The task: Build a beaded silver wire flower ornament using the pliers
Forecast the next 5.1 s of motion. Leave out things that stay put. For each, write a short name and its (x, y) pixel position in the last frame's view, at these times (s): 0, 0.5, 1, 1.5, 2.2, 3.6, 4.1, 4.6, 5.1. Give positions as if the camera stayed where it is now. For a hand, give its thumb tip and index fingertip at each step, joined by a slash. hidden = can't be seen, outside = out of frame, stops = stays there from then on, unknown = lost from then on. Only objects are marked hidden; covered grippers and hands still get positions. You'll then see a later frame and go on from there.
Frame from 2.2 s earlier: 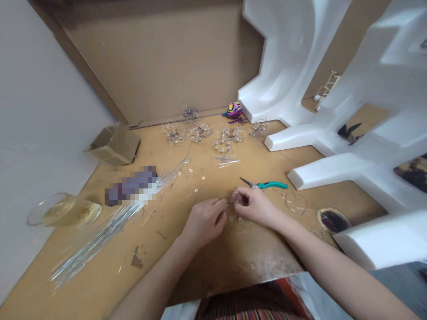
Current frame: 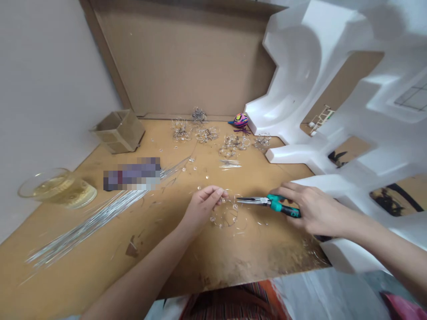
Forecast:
teal-handled needle-nose pliers: (273, 203) (269, 205) (270, 208) (277, 204) (279, 207) (270, 211) (272, 209) stops
beaded silver wire flower ornament: (225, 210) (228, 215) (229, 214) (233, 206) (235, 206) (236, 210) (236, 207) (237, 209) (238, 210)
left hand: (222, 191)/(227, 198) (227, 194)/(230, 202) (229, 196)/(232, 204) (222, 188)/(223, 186) (225, 195)/(227, 197) (232, 200)/(232, 206) (232, 204)/(235, 203) stops
right hand: (291, 212)/(272, 198) (283, 212)/(273, 202) (289, 217)/(281, 212) (291, 215)/(281, 208) (291, 218)/(280, 208) (282, 219)/(273, 208) (283, 217)/(279, 203) (283, 217)/(277, 203) (285, 212)/(280, 199)

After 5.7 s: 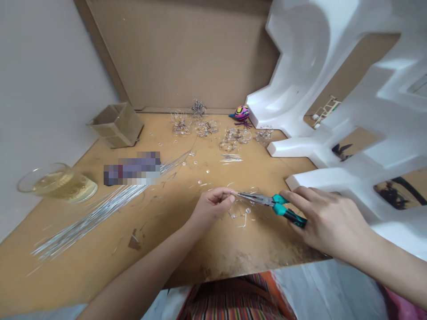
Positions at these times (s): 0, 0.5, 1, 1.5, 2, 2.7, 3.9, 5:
teal-handled needle-nose pliers: (277, 204) (277, 205) (275, 208) (283, 190) (258, 181) (274, 168) stops
beaded silver wire flower ornament: (240, 205) (241, 207) (236, 199) (230, 186) (232, 192) (236, 187) (231, 190) (230, 197)
left hand: (235, 199)/(237, 197) (237, 199)/(237, 198) (234, 200)/(237, 199) (219, 181)/(223, 181) (221, 181)/(227, 183) (223, 182)/(226, 179) (236, 204)/(230, 175) (241, 195)/(238, 202)
right hand: (288, 211)/(283, 196) (288, 214)/(284, 200) (287, 218)/(286, 207) (279, 201)/(283, 190) (253, 187)/(258, 180) (248, 175)/(244, 177) (248, 178)/(241, 179) (228, 213)/(231, 178)

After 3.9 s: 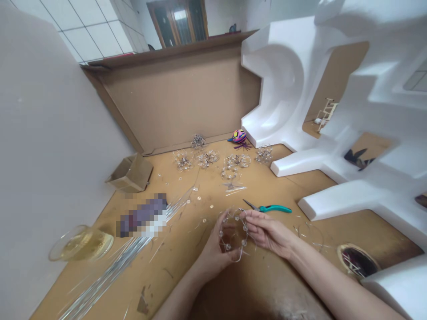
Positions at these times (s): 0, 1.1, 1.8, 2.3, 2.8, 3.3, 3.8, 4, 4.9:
beaded silver wire flower ornament: (234, 233) (232, 241) (237, 235) (235, 237) (237, 241) (236, 245) (235, 246) (233, 241) (241, 239)
left hand: (241, 250)/(231, 213) (242, 239)/(243, 246) (217, 223)/(227, 222) (212, 220)/(226, 221) (219, 225)/(228, 220) (228, 231)/(228, 222) (226, 228)/(227, 226) (224, 227)/(225, 226) (226, 231)/(228, 224)
right hand: (248, 217)/(243, 217) (234, 261)/(231, 217) (239, 242)/(236, 217) (240, 243)/(235, 218) (241, 237)/(233, 218) (240, 229)/(233, 224) (238, 242)/(232, 225) (241, 231)/(238, 226) (244, 226)/(243, 227)

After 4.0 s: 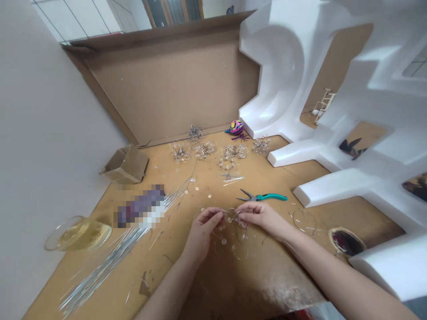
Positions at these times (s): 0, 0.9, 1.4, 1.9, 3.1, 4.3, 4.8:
beaded silver wire flower ornament: (231, 228) (238, 225) (239, 224) (240, 226) (241, 226) stops
left hand: (222, 214)/(223, 214) (224, 218)/(225, 211) (225, 219)/(227, 217) (223, 217)/(225, 217) (230, 224)/(228, 224) (228, 224)/(227, 222) (226, 222)/(225, 221)
right hand: (238, 218)/(235, 214) (241, 213)/(240, 214) (244, 210)/(244, 212) (244, 210)/(244, 212) (246, 209)/(245, 209) (250, 212)/(244, 212) (251, 210)/(244, 211)

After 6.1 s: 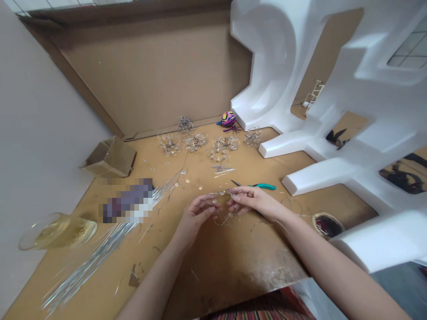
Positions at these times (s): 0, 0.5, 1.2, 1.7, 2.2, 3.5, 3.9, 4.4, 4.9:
beaded silver wire flower ornament: (224, 207) (228, 198) (225, 197) (224, 194) (226, 197) (226, 208) (226, 208) (226, 207) (222, 201)
left hand: (215, 208)/(214, 198) (221, 214)/(221, 208) (222, 213)/(221, 211) (220, 211)/(218, 207) (217, 209)/(217, 204) (210, 201)/(212, 203) (209, 201)/(212, 203) (208, 200)/(212, 203) (205, 199)/(208, 200)
right hand: (234, 199)/(228, 194) (238, 189)/(234, 184) (237, 193)/(232, 185) (237, 190)/(230, 187) (237, 190)/(232, 187) (235, 195)/(230, 194) (235, 195)/(230, 193) (235, 193)/(229, 190) (235, 194)/(231, 189)

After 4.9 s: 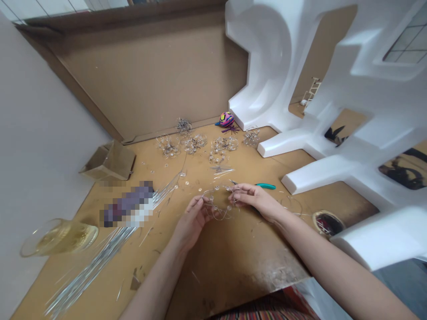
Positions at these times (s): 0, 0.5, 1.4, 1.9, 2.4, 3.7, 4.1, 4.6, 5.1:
beaded silver wire flower ornament: (222, 203) (228, 217) (229, 219) (230, 220) (231, 219) (224, 221) (221, 217) (216, 212) (216, 212)
left hand: (204, 200)/(207, 202) (212, 206)/(215, 210) (214, 206)/(216, 216) (214, 207)/(216, 217) (217, 211)/(216, 203) (215, 205)/(217, 205) (210, 203)/(212, 202) (206, 201)/(208, 199) (205, 201)/(207, 199)
right hand: (234, 195)/(231, 190) (234, 196)/(232, 196) (235, 197)/(234, 201) (234, 198)/(233, 202) (232, 203)/(230, 206) (230, 202)/(233, 204) (233, 206)/(232, 198) (229, 213)/(225, 199) (230, 218)/(223, 199)

